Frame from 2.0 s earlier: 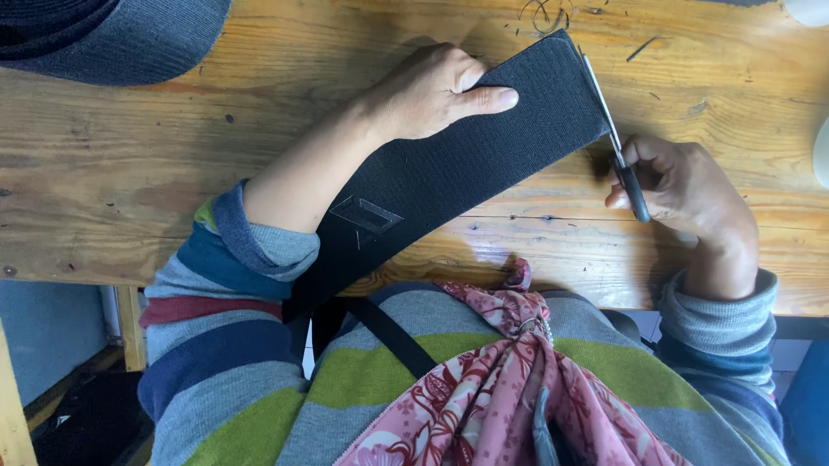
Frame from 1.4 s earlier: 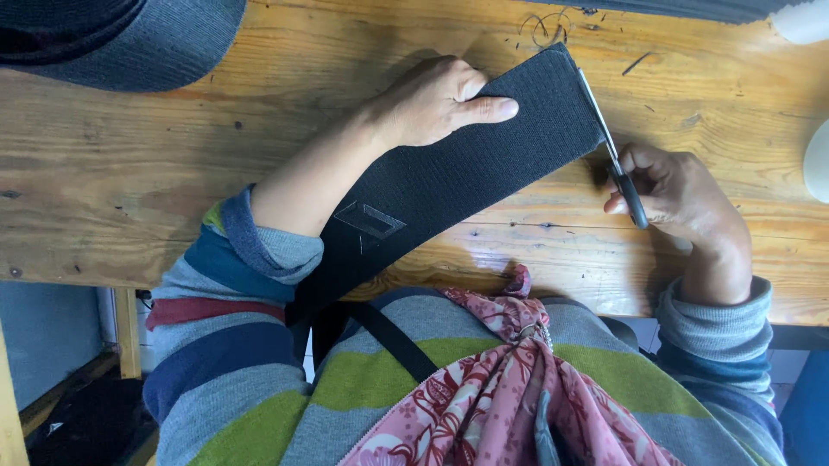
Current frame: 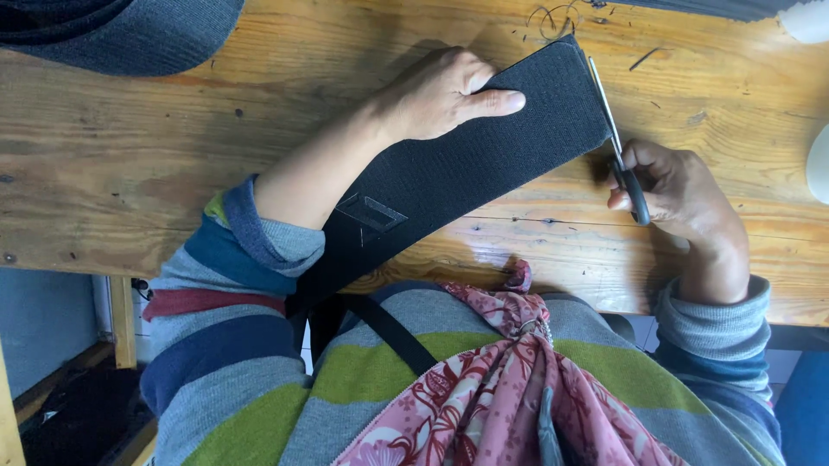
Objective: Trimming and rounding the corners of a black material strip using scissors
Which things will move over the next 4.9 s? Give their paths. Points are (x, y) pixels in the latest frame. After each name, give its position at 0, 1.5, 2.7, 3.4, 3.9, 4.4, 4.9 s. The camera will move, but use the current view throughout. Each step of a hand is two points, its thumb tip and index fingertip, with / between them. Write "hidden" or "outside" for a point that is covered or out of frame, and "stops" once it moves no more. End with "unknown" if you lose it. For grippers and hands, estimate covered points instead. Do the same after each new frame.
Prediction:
black material strip: (434, 177) (420, 186) (409, 192) (435, 205) (419, 199) (411, 193) (399, 182)
black-handled scissors: (618, 151) (666, 74) (626, 80) (653, 79) (638, 79) (634, 79) (677, 91)
left hand: (520, 103)/(460, 100) (526, 112)/(461, 106) (535, 122)/(501, 116) (571, 112)/(564, 52) (543, 100)/(490, 114) (542, 127)/(495, 118) (521, 84)/(488, 76)
right hand: (605, 197)/(617, 187) (575, 124)/(605, 103) (566, 106)/(598, 128) (585, 108)/(618, 131) (572, 113)/(598, 126) (569, 113)/(599, 132) (655, 138)/(614, 128)

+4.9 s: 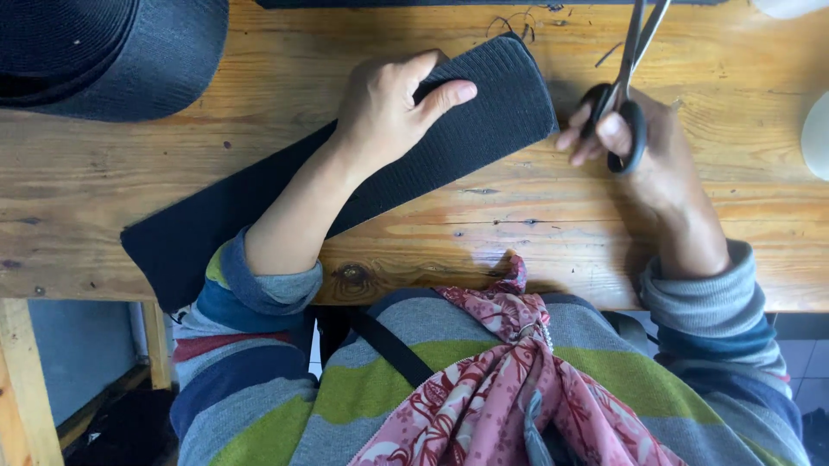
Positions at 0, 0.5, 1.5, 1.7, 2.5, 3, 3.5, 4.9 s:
black material strip: (370, 192) (349, 180) (345, 185) (345, 186) (346, 185) (344, 185) (344, 185) (353, 183)
black-handled scissors: (623, 80) (559, 130) (558, 134) (561, 131) (561, 133) (562, 131) (563, 130) (573, 128)
left hand: (471, 90)/(445, 85) (437, 59)/(412, 65) (439, 63)/(410, 61) (438, 62)/(410, 60) (438, 62)/(417, 55) (434, 60)/(424, 42) (434, 61)/(413, 57) (443, 67)/(424, 54)
right hand: (603, 128)/(575, 122) (541, 183)/(546, 169) (546, 185)/(551, 179) (556, 182)/(558, 180) (556, 189)/(561, 180) (555, 177)/(562, 183) (556, 183)/(567, 177) (555, 179)/(572, 168)

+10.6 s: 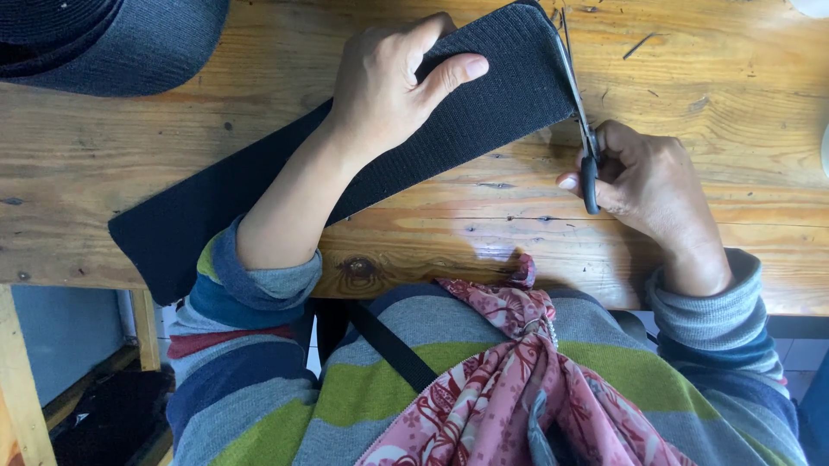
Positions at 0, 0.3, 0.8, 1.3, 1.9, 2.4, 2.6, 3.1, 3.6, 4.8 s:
left hand: (482, 63)/(460, 45) (482, 60)/(463, 38) (483, 61)/(460, 47) (487, 66)/(463, 52) (486, 65)/(461, 55) (492, 72)/(458, 65) (491, 71)/(462, 62) (492, 70)/(466, 59) (496, 79)/(471, 64) (498, 85)/(473, 68)

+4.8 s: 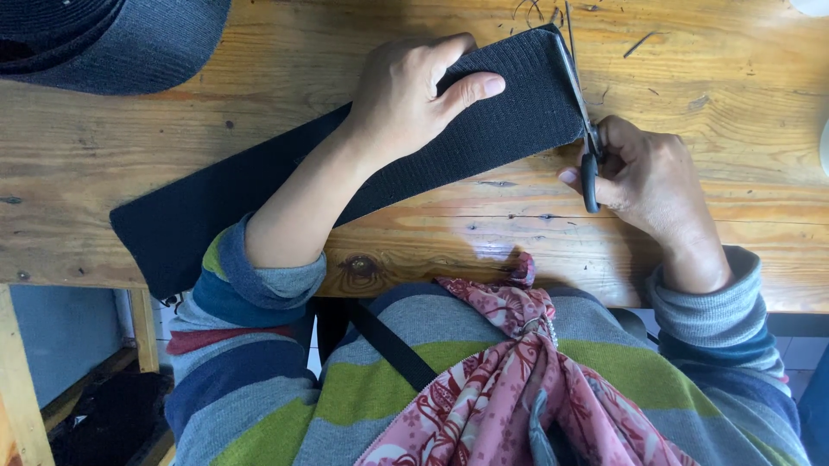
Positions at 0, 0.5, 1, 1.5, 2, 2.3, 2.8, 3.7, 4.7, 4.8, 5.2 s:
left hand: (500, 84)/(474, 66) (500, 81)/(471, 68) (505, 86)/(482, 67) (503, 84)/(474, 73) (504, 85)/(470, 76) (508, 92)/(482, 77) (508, 91)/(476, 81) (512, 97)/(482, 89) (515, 100)/(478, 97) (515, 99)/(473, 96) (513, 100)/(479, 93)

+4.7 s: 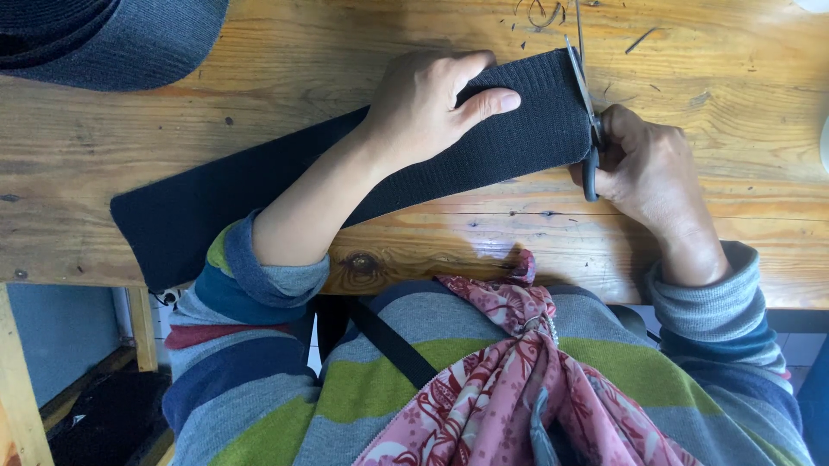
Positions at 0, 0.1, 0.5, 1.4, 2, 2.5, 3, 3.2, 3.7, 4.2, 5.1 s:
right hand: (579, 170)/(605, 149) (579, 168)/(604, 147) (580, 167)/(604, 148) (580, 168)/(602, 146) (578, 168)/(601, 145) (580, 163)/(604, 146) (577, 154)/(600, 143) (574, 150)/(597, 142) (587, 148)/(593, 144) (573, 151)/(590, 140) (568, 147)/(598, 142)

